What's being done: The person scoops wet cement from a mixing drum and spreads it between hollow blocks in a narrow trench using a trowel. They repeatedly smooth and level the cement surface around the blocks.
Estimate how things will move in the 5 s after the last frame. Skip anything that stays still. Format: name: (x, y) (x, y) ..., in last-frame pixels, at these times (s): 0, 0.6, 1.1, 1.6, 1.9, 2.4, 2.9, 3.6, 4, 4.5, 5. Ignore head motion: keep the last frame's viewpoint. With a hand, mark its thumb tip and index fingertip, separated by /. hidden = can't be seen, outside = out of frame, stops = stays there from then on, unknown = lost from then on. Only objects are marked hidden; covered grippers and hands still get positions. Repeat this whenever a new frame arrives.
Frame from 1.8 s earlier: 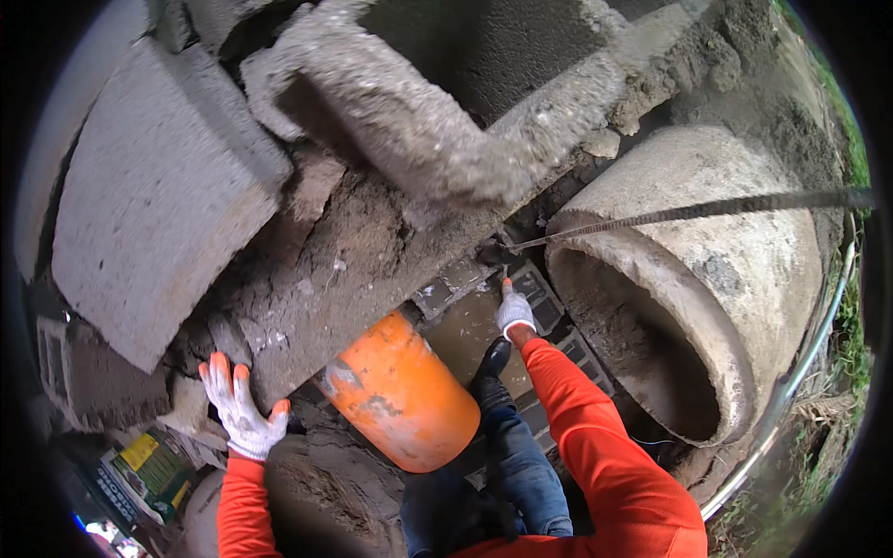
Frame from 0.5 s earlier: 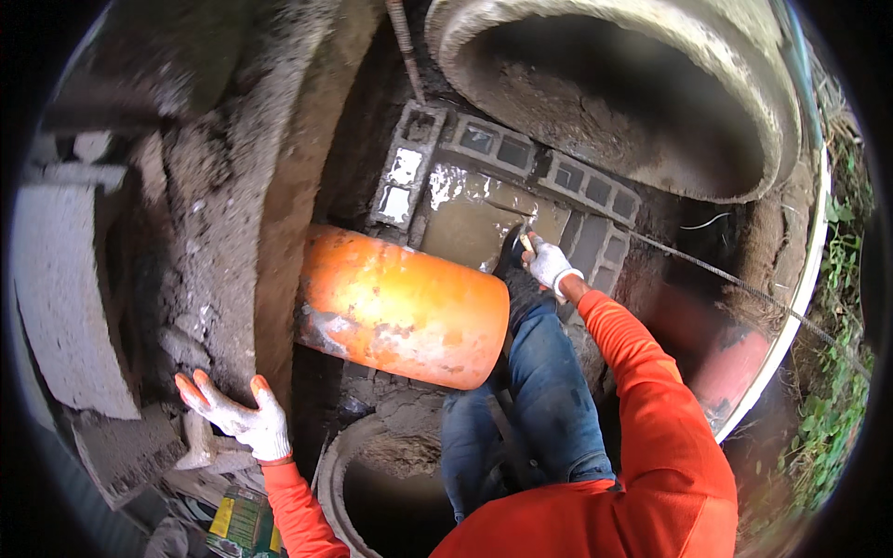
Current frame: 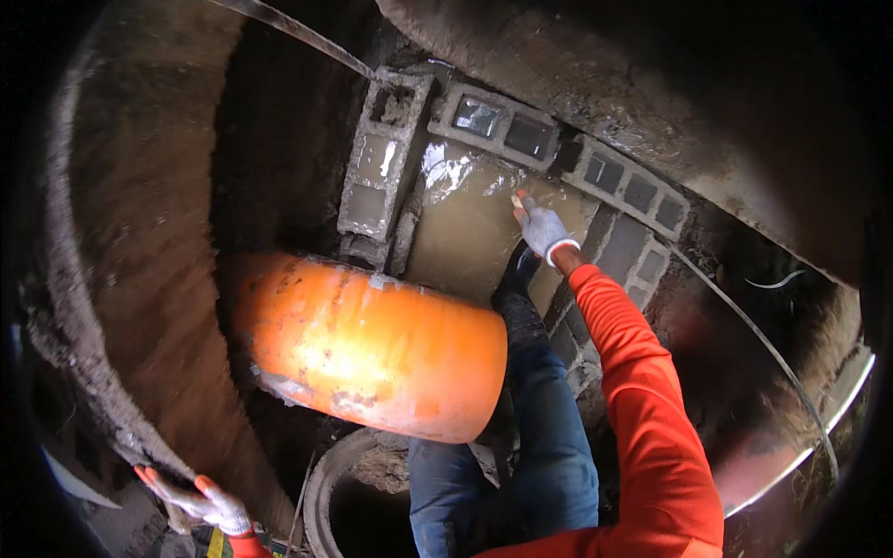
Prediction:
pointed metal trowel with wooden handle: (516, 198) (520, 177) (516, 164) (524, 169) (522, 170) (535, 173) (517, 162) (520, 164) (536, 186) (510, 164) (508, 163)
left hand: (193, 477)/(143, 471) (382, 360)/(356, 311) (517, 171)/(514, 178) (518, 174)/(522, 181) (516, 172)/(524, 181) (523, 180)/(531, 191) (511, 166)/(520, 178) (516, 168)/(525, 182) (529, 187)/(532, 198) (503, 167)/(511, 179) (501, 166)/(511, 180)
right hand: (520, 213)/(525, 195) (523, 191)/(537, 189) (525, 202)/(527, 195) (527, 205)/(531, 195) (526, 203)/(530, 193) (530, 211)/(535, 201) (521, 199)/(523, 194) (527, 201)/(529, 192) (533, 216)/(540, 208) (515, 194)/(520, 189) (515, 197)/(519, 191)

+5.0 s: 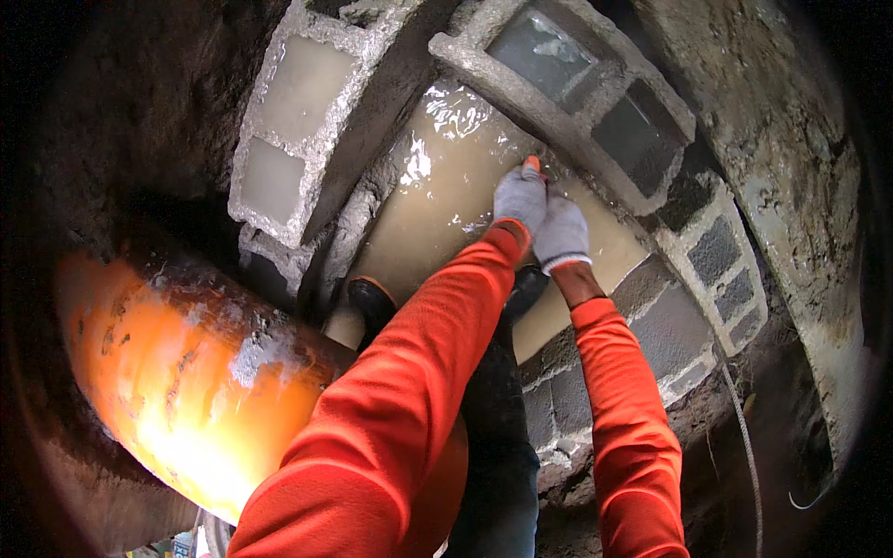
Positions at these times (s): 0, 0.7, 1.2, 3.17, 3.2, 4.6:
pointed metal trowel with wooden handle: (541, 155) (557, 215) (641, 284) (603, 224) (603, 224) (623, 274)
left hand: (530, 156)/(536, 181) (552, 224)/(550, 248) (630, 288)/(636, 297) (603, 234)/(597, 239) (602, 232)/(597, 238) (181, 447)/(153, 404)
right hand: (536, 209)/(544, 201) (553, 268)/(564, 263) (625, 363)/(618, 361) (598, 281)/(602, 273) (598, 279)/(600, 272) (624, 292)/(619, 326)

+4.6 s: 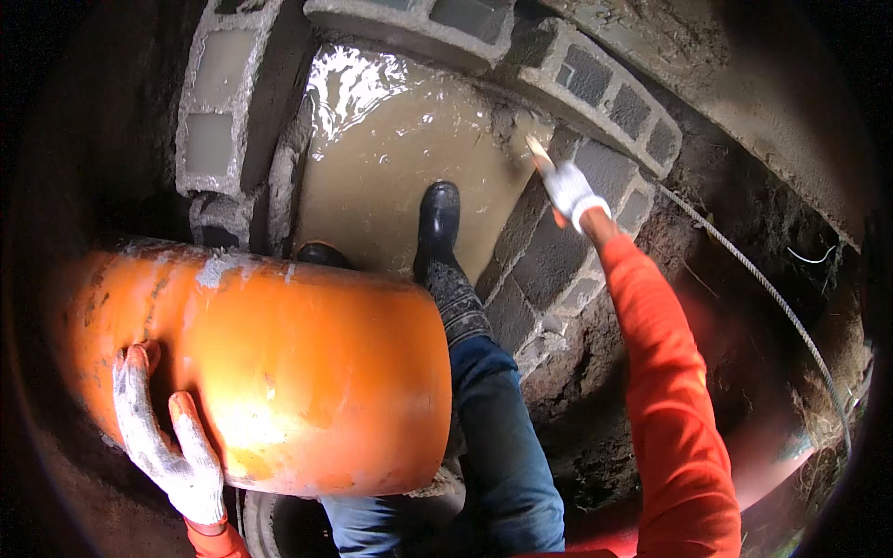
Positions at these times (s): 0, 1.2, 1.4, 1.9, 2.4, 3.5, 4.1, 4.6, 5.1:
pointed metal trowel with wooden handle: (533, 142) (564, 147) (539, 138) (576, 152) (562, 180) (597, 174) (560, 161) (527, 163) (501, 157)
right hand: (540, 156)/(551, 190) (565, 160)/(574, 195) (546, 141)/(553, 175) (577, 162)/(584, 194) (555, 201)/(552, 234) (590, 193)/(584, 209) (542, 178)/(538, 187) (512, 166)/(497, 178) (504, 157)/(473, 157)

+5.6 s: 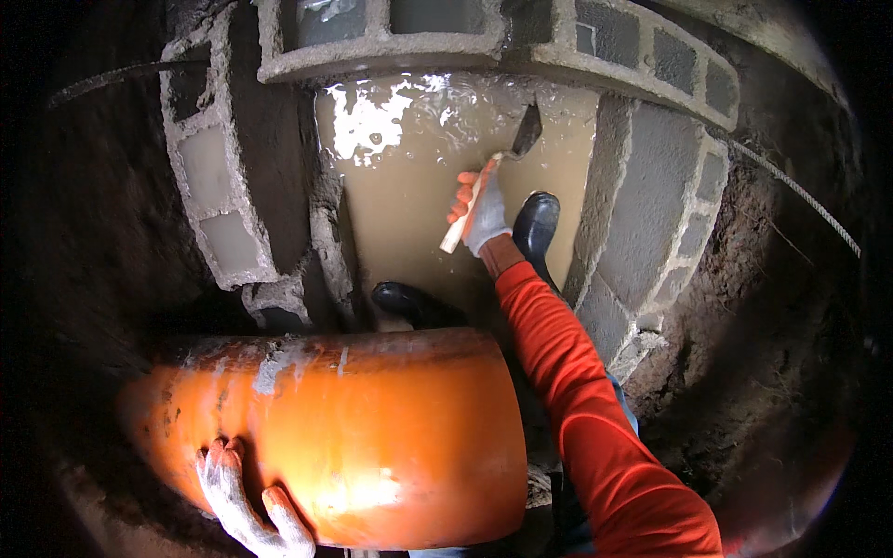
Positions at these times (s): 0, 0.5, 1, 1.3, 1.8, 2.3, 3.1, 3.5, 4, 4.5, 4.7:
pointed metal trowel with wooden handle: (498, 158) (450, 164) (539, 171) (505, 156) (422, 164) (385, 173) (500, 203) (271, 74) (218, 37) (240, 24) (195, 71)
left hand: (264, 484)/(220, 447) (264, 487)/(222, 448) (272, 486)/(233, 448) (271, 489)/(235, 449) (274, 493)/(238, 451) (281, 490)/(244, 450) (284, 468)/(247, 444) (284, 459)/(245, 438) (292, 450)/(256, 423) (296, 445)/(257, 413) (295, 455)/(257, 418)
right hand: (498, 161)/(462, 179) (443, 170)/(416, 196) (544, 194)/(557, 192) (506, 167)/(521, 173) (420, 175)/(435, 178) (381, 186)/(393, 195) (512, 247)/(563, 265) (289, 75)/(393, 127) (275, 46)/(249, 24) (264, 35)/(259, 17) (215, 80)/(233, 53)

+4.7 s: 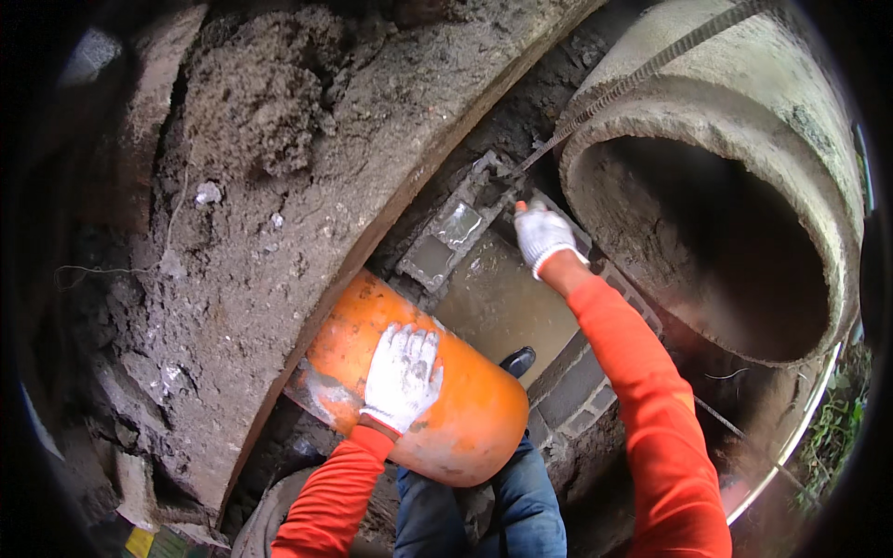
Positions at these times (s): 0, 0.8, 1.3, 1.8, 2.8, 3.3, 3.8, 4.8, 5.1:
pointed metal trowel with wooden handle: (518, 199) (526, 200) (571, 210) (542, 233) (453, 279) (463, 276) (475, 268) (463, 268) (475, 277)
right hand: (528, 219)/(530, 211) (531, 214)/(540, 211) (575, 254)/(572, 224) (567, 279)/(560, 255) (470, 300)/(470, 297) (476, 287)/(482, 290) (490, 285)/(487, 283) (476, 287)/(473, 283) (485, 285)/(487, 282)

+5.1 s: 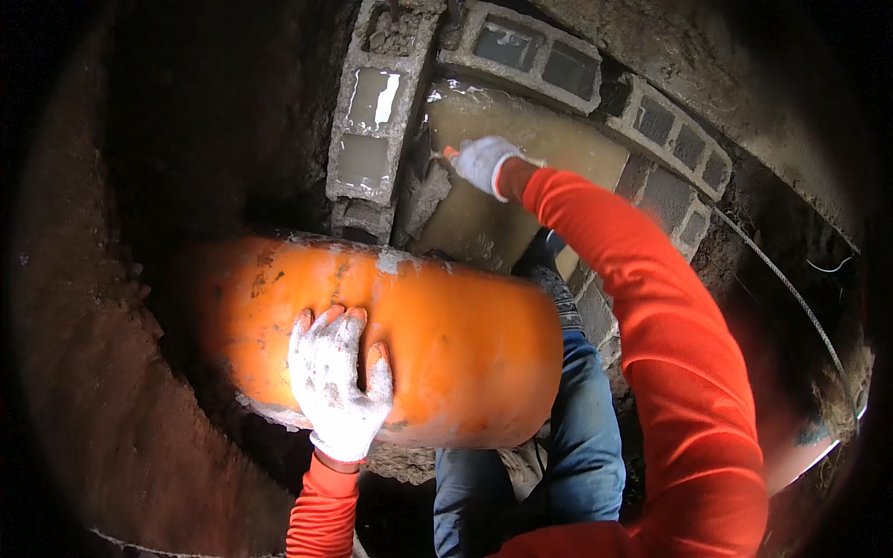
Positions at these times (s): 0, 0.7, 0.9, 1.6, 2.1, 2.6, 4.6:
pointed metal trowel with wooden handle: (438, 153) (409, 157) (441, 165) (430, 164) (415, 188) (435, 166) (451, 97)
left hand: (369, 346)/(357, 314) (367, 353)/(354, 317) (368, 350)/(355, 316) (369, 352)/(357, 317) (366, 357)/(355, 322) (360, 346)/(350, 318) (356, 360)/(341, 325)
right hand: (454, 159)/(460, 152) (432, 183)/(430, 171) (447, 184)/(452, 177) (442, 188)/(443, 180) (435, 205)/(435, 194) (450, 173)/(467, 183) (448, 137)/(451, 131)

